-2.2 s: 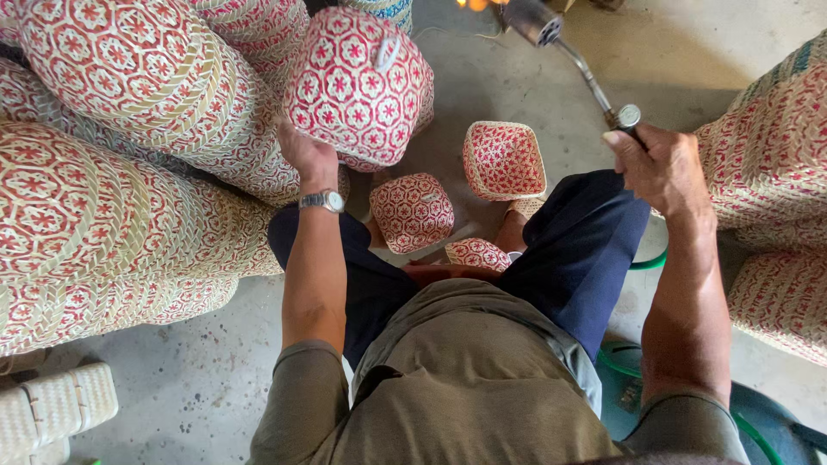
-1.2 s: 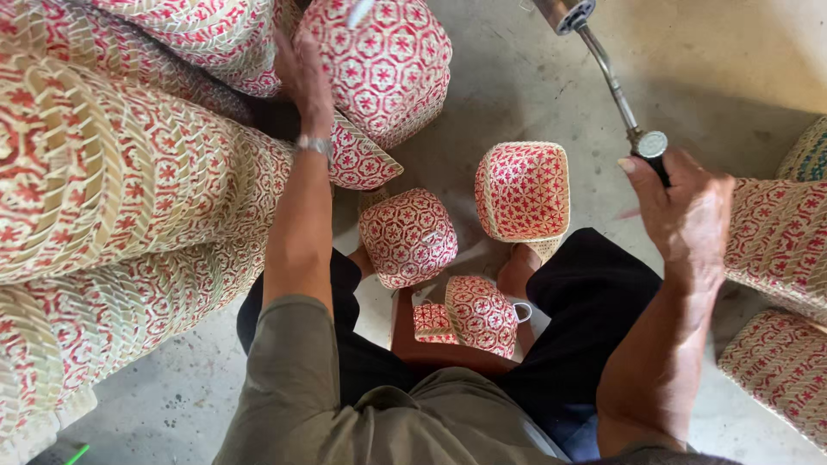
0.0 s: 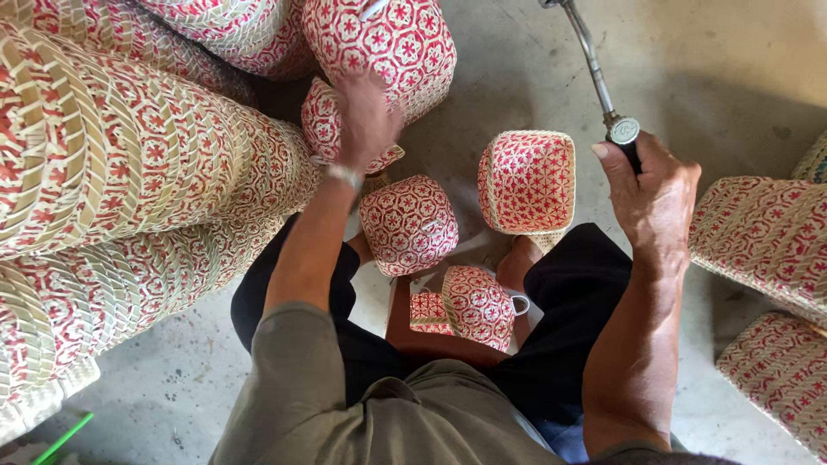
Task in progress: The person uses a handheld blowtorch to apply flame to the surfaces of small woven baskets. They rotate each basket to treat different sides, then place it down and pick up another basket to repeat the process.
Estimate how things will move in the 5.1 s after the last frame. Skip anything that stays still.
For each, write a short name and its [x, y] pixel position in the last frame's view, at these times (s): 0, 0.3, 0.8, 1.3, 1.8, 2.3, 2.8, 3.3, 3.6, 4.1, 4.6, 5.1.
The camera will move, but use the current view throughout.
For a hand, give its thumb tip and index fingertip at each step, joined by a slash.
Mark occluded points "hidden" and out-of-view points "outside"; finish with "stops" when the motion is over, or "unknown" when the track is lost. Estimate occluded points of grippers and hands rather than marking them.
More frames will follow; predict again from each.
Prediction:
handheld gas blowtorch: [597, 78] [582, 76] [589, 83] [653, 153] [558, 320] [560, 359] [569, 354] [512, 360] [518, 365] [535, 356] [501, 378] [480, 384]
red-patterned woven basket with loop: [331, 127] [340, 125] [342, 154] [344, 195] [364, 207] [326, 195] [317, 157] [304, 105] [317, 120] [308, 146] [334, 170] [333, 146]
left hand: [404, 107]/[392, 80] [402, 155]/[412, 134] [398, 195]/[398, 194] [384, 233]/[393, 218] [273, 249]/[289, 230] [172, 265]/[198, 247] [165, 243]/[197, 203] [211, 220]/[235, 181] [204, 221]/[226, 181] [174, 241]/[193, 207] [235, 234]/[254, 233] [241, 204]/[256, 174]
right hand: [598, 143]/[624, 152] [588, 151]/[612, 147] [593, 154]/[616, 152] [653, 236]/[681, 241] [602, 398]/[623, 403] [599, 438]/[616, 432] [600, 431]/[615, 432] [561, 427]/[584, 428] [566, 436]/[585, 437] [580, 426]/[597, 430] [543, 453]/[578, 445] [521, 454]/[552, 440]

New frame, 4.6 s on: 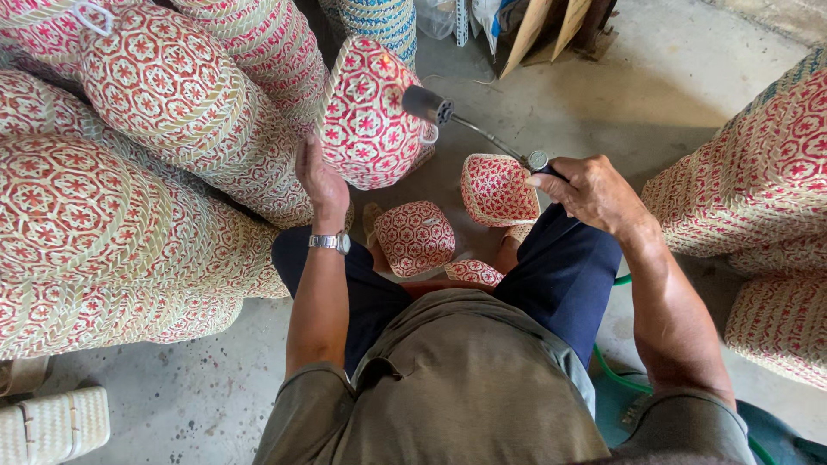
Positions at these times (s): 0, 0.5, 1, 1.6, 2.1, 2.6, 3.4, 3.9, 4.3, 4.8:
handheld gas blowtorch: [491, 138] [483, 171] [491, 181] [543, 158] [510, 169] [528, 134] [553, 120] [518, 93] [546, 69] [541, 80]
red-patterned woven basket with loop: [368, 114] [364, 115] [363, 122] [364, 117] [379, 111] [361, 106] [401, 108] [415, 119] [446, 125] [497, 184]
left hand: [310, 140]/[321, 142] [310, 137]/[320, 121] [297, 147]/[315, 128] [275, 133]/[285, 126] [348, 128]/[349, 118] [384, 164]/[393, 148] [411, 199]/[422, 186] [424, 210]/[436, 196] [482, 213]/[493, 199] [505, 192]/[491, 147]
right hand: [531, 183]/[555, 190] [522, 212]/[543, 212] [534, 215]/[551, 227] [581, 191]/[590, 219] [558, 193]/[575, 211] [566, 175]/[584, 186] [581, 158]/[603, 174] [542, 143]/[561, 150] [532, 142]/[557, 153] [541, 145]/[563, 140]

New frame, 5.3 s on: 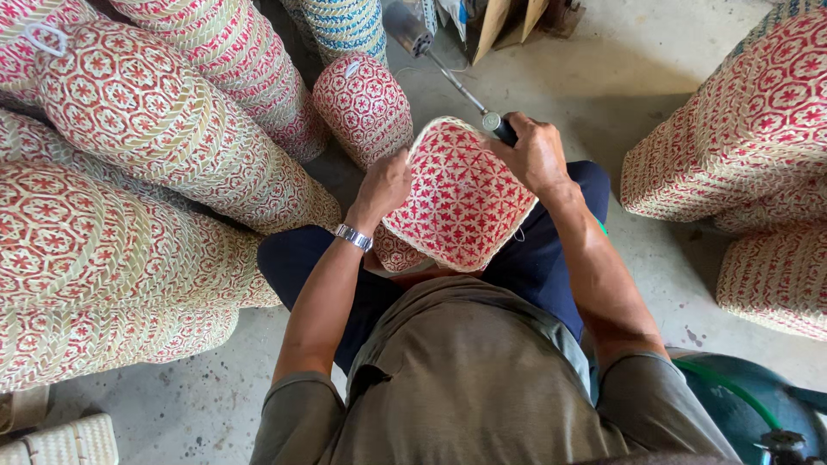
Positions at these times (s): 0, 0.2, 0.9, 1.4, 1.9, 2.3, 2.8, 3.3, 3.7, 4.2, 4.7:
handheld gas blowtorch: [461, 88] [478, 86] [462, 123] [477, 117] [485, 120] [492, 131] [472, 154] [464, 163] [466, 137] [447, 176] [435, 161]
red-patterned woven basket with loop: [456, 194] [438, 168] [407, 137] [388, 136] [372, 125] [357, 120] [337, 116] [335, 114] [355, 124] [378, 120] [419, 122]
left hand: [408, 167]/[407, 161] [383, 169]/[384, 171] [373, 176]/[369, 160] [362, 181]/[348, 159] [351, 180]/[344, 167] [338, 176]/[327, 160] [334, 178]/[319, 168] [344, 172]/[312, 169] [360, 182]/[332, 175] [371, 184]/[347, 173] [384, 186]/[377, 169]
right hand: [485, 142]/[505, 128] [497, 145]/[524, 142] [481, 169]/[509, 172] [507, 163]/[529, 169] [520, 169]/[543, 176] [522, 171]/[543, 181] [514, 189]/[533, 196] [497, 208]/[520, 208] [495, 182]/[520, 183] [483, 204]/[497, 198] [474, 197]/[491, 202]

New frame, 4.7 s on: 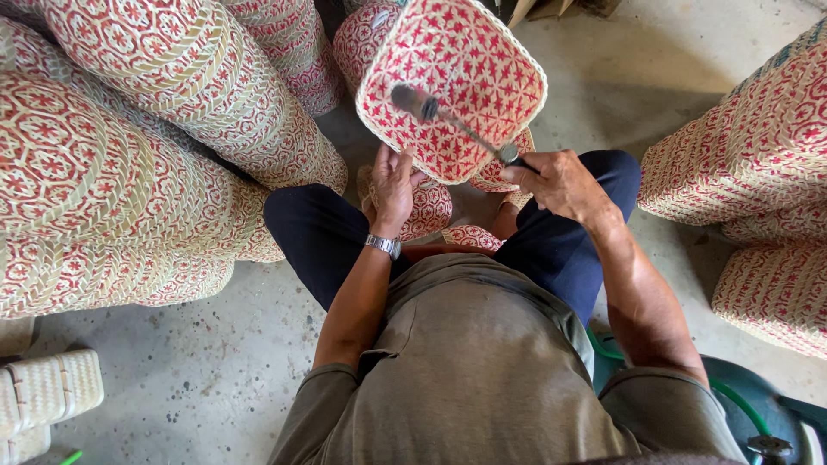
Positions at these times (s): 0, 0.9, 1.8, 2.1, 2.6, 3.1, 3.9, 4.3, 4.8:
handheld gas blowtorch: [468, 132] [498, 124] [499, 104] [508, 107] [552, 51] [563, 54] [508, 136] [582, 55] outside
red-patterned woven basket with loop: [451, 88] [415, 87] [415, 88] [401, 88] [471, 133] [490, 136] [361, 91] [371, 77] [354, 12]
left hand: [406, 153]/[400, 134] [402, 152]/[382, 135] [396, 154]/[361, 128] [376, 146]/[360, 128] [404, 153]/[400, 135] [491, 222]/[490, 202] [306, 119]/[323, 100] [318, 106]/[333, 90] [304, 33]/[325, 21]
right hand: [504, 174]/[520, 182] [514, 171]/[535, 177] [522, 161]/[547, 165] [540, 165]/[554, 182] [533, 119]/[572, 121] [550, 110]/[574, 118] [554, 174]/[569, 194] [601, 110]/[606, 130] [588, 47]/[603, 59]

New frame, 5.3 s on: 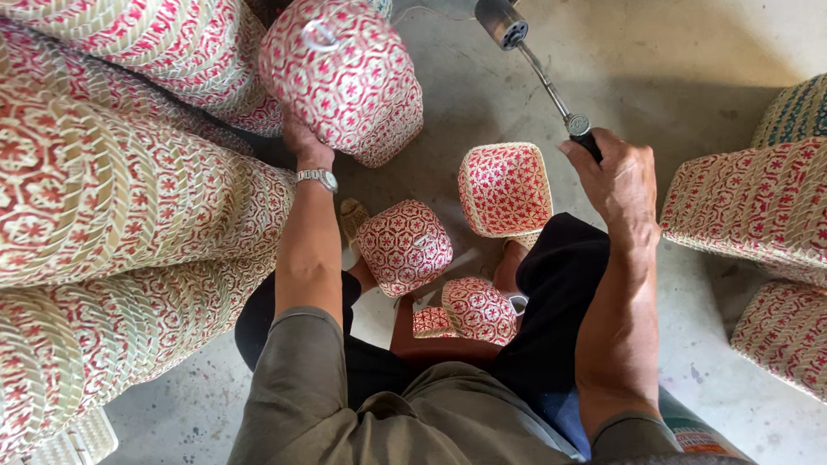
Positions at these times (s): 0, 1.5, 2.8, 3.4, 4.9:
handheld gas blowtorch: [545, 81] [520, 79] [592, 101] [626, 197] [498, 307]
red-patterned woven basket with loop: [336, 71] [351, 101] stops
red-patterned woven basket with loop: [505, 189] [487, 193] [422, 268] [424, 247] [275, 159]
left hand: [282, 100]/[299, 86] [484, 241]/[491, 228] [386, 304]/[391, 295] [384, 271]/[393, 281] [148, 246]/[175, 215]
right hand: [563, 145]/[584, 145] [536, 137]/[551, 138] [598, 155]/[608, 158] [600, 261]/[619, 279] [543, 378]/[561, 389]

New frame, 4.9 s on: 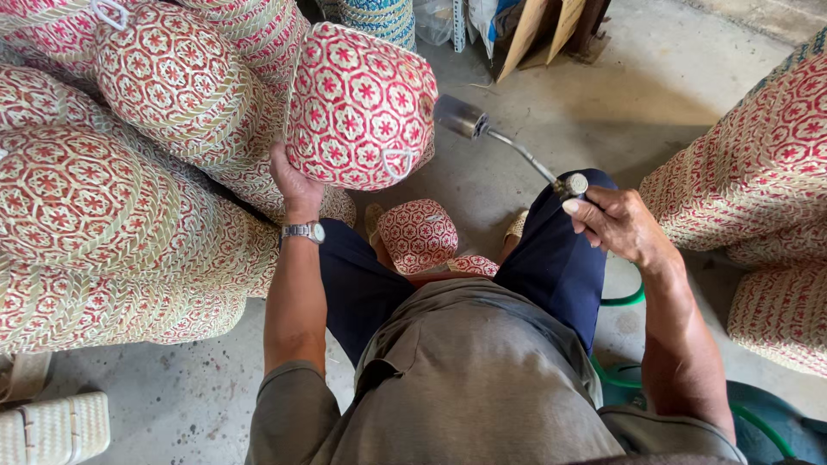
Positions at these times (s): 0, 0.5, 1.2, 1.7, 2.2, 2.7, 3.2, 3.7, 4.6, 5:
handheld gas blowtorch: [530, 156] [534, 130] [535, 146] [523, 156] [498, 179] [475, 175] [474, 166] [500, 143] [509, 140] [499, 160]
red-patterned woven basket with loop: [359, 107] [357, 125] [345, 125] [328, 97] [345, 84] [343, 103] [377, 127] [395, 142] [361, 130] [358, 120]
left hand: [275, 136]/[293, 125] [266, 122]/[275, 121] [246, 128]/[270, 113] [258, 143]/[284, 112] [291, 136]/[304, 116] [301, 132]/[314, 110] [327, 152]/[344, 142] [334, 161]/[350, 164] [284, 158]/[295, 147] [298, 159]/[310, 142]
right hand: [568, 204]/[582, 225] [574, 178]/[590, 196] [584, 188]/[597, 206] [566, 199]/[584, 218] [541, 217]/[558, 228] [515, 217]/[536, 219] [517, 203]/[540, 203] [539, 183]/[567, 191] [563, 179]/[583, 200] [544, 204]/[560, 223]

